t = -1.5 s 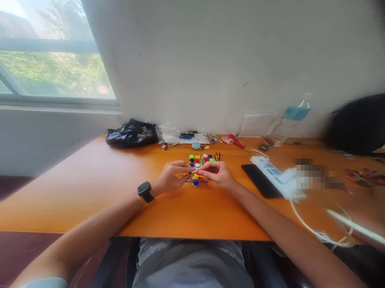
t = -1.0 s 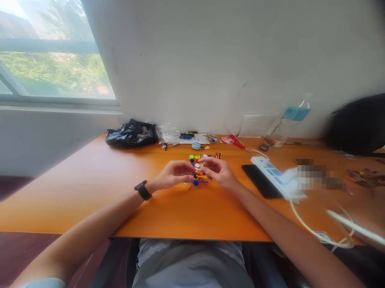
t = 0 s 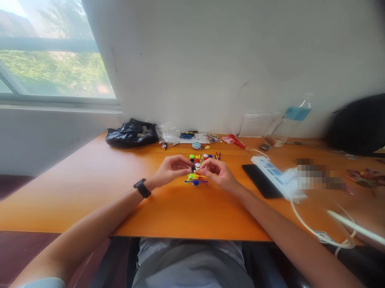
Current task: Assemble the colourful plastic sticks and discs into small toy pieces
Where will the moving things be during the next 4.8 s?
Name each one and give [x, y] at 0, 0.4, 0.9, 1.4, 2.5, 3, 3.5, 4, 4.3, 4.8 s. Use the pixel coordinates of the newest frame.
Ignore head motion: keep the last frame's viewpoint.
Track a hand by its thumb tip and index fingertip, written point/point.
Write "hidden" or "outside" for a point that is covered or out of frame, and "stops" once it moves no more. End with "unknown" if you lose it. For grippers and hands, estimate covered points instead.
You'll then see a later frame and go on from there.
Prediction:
left hand: [192, 172]/[190, 166] [194, 178]/[192, 171] [194, 175]/[194, 170] [194, 169]/[196, 165] [189, 169]/[189, 170] [188, 170]/[189, 171] [188, 171]/[189, 171] [189, 170]/[189, 170] [182, 160]/[181, 164] [173, 150]/[172, 151]
right hand: [201, 171]/[202, 171] [197, 174]/[201, 175] [200, 172]/[196, 160] [200, 173]/[200, 168] [202, 169]/[202, 171] [202, 170]/[203, 172] [202, 171]/[203, 172] [202, 169]/[203, 171] [206, 163]/[206, 167] [209, 162]/[208, 167]

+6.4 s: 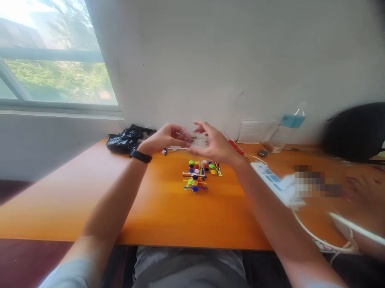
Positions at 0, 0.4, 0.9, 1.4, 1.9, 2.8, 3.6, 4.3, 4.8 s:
clear plastic bag: [196, 141] [195, 198] [188, 218] [187, 223] [181, 220] [197, 252] [180, 149] [189, 152] [180, 155]
left hand: [191, 145]/[188, 142] [181, 189]/[175, 179] [208, 281]/[210, 224] [199, 275]/[194, 216] [202, 269]/[202, 219] [199, 276]/[220, 257] [179, 141]/[188, 143] [197, 162]/[210, 148] [197, 166]/[211, 147]
right hand: [188, 149]/[190, 126] [205, 199]/[205, 196] [197, 275]/[188, 234] [213, 267]/[201, 221] [216, 272]/[207, 218] [201, 272]/[199, 220] [196, 155]/[196, 154] [201, 154]/[202, 150] [198, 170]/[189, 162]

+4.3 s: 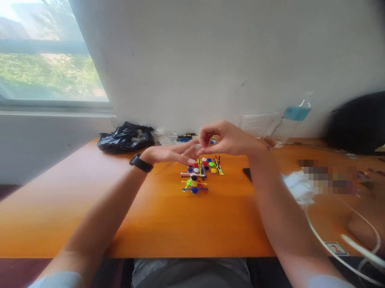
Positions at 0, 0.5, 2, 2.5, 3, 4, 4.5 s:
black stick-and-disc toy piece: [194, 178] [194, 178] [194, 178] [194, 178] [195, 178] [200, 163] [196, 148]
clear plastic bag: [185, 154] [175, 158] [167, 156] [155, 152] [157, 154] [161, 154] [180, 156]
left hand: [196, 163]/[211, 146] [197, 168]/[213, 144] [181, 172]/[189, 157] [166, 162]/[174, 150] [167, 164]/[174, 153] [168, 165]/[181, 152] [182, 176]/[203, 155]
right hand: [201, 154]/[203, 149] [198, 174]/[187, 163] [195, 166]/[185, 157] [190, 175]/[192, 172] [189, 182]/[190, 178] [195, 156]/[197, 155] [203, 138]/[199, 140]

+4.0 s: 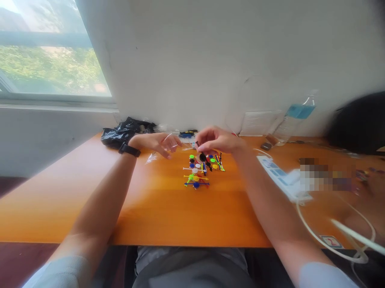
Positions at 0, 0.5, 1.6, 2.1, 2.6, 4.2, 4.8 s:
black stick-and-disc toy piece: [203, 158] [204, 142] [169, 159] [166, 159] [166, 159] [171, 161] [173, 162]
white stick-and-disc toy piece: [195, 170] [195, 170] [195, 170] [193, 171] [194, 171] [194, 140] [194, 140]
clear plastic bag: [164, 149] [183, 150] [178, 150] [176, 151] [176, 151] [181, 150] [182, 152]
left hand: [172, 160]/[183, 147] [185, 170]/[205, 150] [182, 162]/[195, 151] [181, 162]/[193, 153] [180, 162]/[191, 153] [184, 161]/[191, 152] [184, 163]/[188, 152]
right hand: [198, 151]/[200, 150] [207, 133]/[202, 135] [193, 156]/[197, 156] [187, 172]/[191, 171] [188, 171]/[191, 169] [200, 137]/[202, 136] [200, 135]/[202, 136]

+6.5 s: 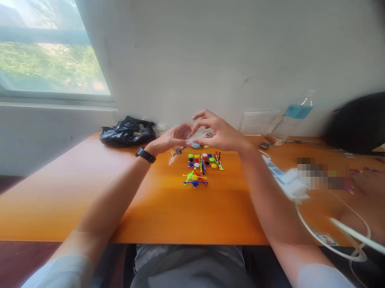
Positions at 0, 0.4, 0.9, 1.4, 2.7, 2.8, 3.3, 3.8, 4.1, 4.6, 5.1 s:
black stick-and-disc toy piece: [178, 151] [201, 152] [189, 147] [171, 161] [191, 196] [191, 197] [191, 199] [190, 195] [187, 187] [169, 164] [169, 165]
white stick-and-disc toy piece: [192, 147] [194, 149] [183, 148] [165, 162] [186, 192] [186, 193] [186, 194] [186, 192] [183, 184] [165, 163] [165, 164]
clear plastic bag: [183, 144] [198, 144] [187, 133] [168, 152] [198, 192] [199, 194] [199, 193] [196, 189] [193, 177] [169, 152] [169, 151]
yellow stick-and-disc toy piece: [195, 178] [195, 178] [195, 178] [196, 177] [227, 146] [231, 143] [212, 162] [203, 188] [198, 191] [175, 164] [175, 165]
left hand: [192, 144]/[196, 134] [190, 150]/[203, 138] [197, 154]/[197, 146] [178, 164]/[174, 154] [201, 207]/[204, 190] [200, 209]/[204, 191] [201, 211]/[202, 195] [203, 206]/[198, 196] [197, 194]/[194, 182] [182, 166]/[178, 158] [182, 166]/[178, 159]
right hand: [196, 139]/[195, 138] [206, 124]/[204, 123] [208, 118]/[206, 112] [197, 175]/[196, 175] [228, 144]/[234, 142] [232, 144]/[240, 138] [213, 157]/[212, 152] [207, 169]/[202, 168] [217, 154]/[209, 157] [197, 182]/[199, 183] [197, 184]/[199, 186]

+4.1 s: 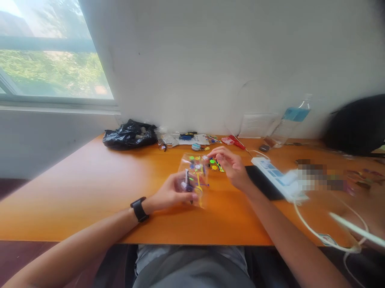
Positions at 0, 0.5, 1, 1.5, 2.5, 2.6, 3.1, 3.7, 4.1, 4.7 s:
black stick-and-disc toy piece: [188, 188] [171, 166] [171, 167] [177, 173] [182, 190] [183, 190] [183, 190] [183, 189] [179, 176] [174, 173]
white stick-and-disc toy piece: [184, 185] [167, 165] [166, 166] [172, 170] [180, 186] [180, 186] [181, 186] [181, 185] [175, 174] [170, 171]
clear plastic bag: [194, 178] [170, 154] [171, 154] [180, 165] [193, 182] [194, 182] [194, 182] [194, 182] [181, 166] [176, 160]
yellow stick-and-disc toy piece: [199, 190] [177, 165] [177, 166] [180, 176] [188, 198] [189, 198] [189, 199] [190, 198] [188, 179] [188, 187]
blue stick-and-disc toy piece: hidden [195, 186] [196, 185] [207, 163] [206, 161] [208, 160] [206, 169] [196, 192] [186, 171] [181, 170]
left hand: [198, 195]/[195, 183] [183, 167]/[180, 160] [184, 168]/[179, 161] [188, 174]/[185, 168] [195, 200]/[196, 188] [195, 199]/[196, 187] [197, 201]/[197, 188] [196, 199]/[198, 190] [189, 182]/[189, 169] [189, 177]/[185, 170]
right hand: [216, 156]/[209, 159] [198, 183]/[200, 184] [197, 185]/[200, 187] [209, 162]/[208, 162] [212, 159]/[208, 158] [213, 158]/[210, 155] [211, 158]/[208, 154] [207, 166]/[206, 169] [202, 170]/[205, 174] [205, 182]/[208, 185]

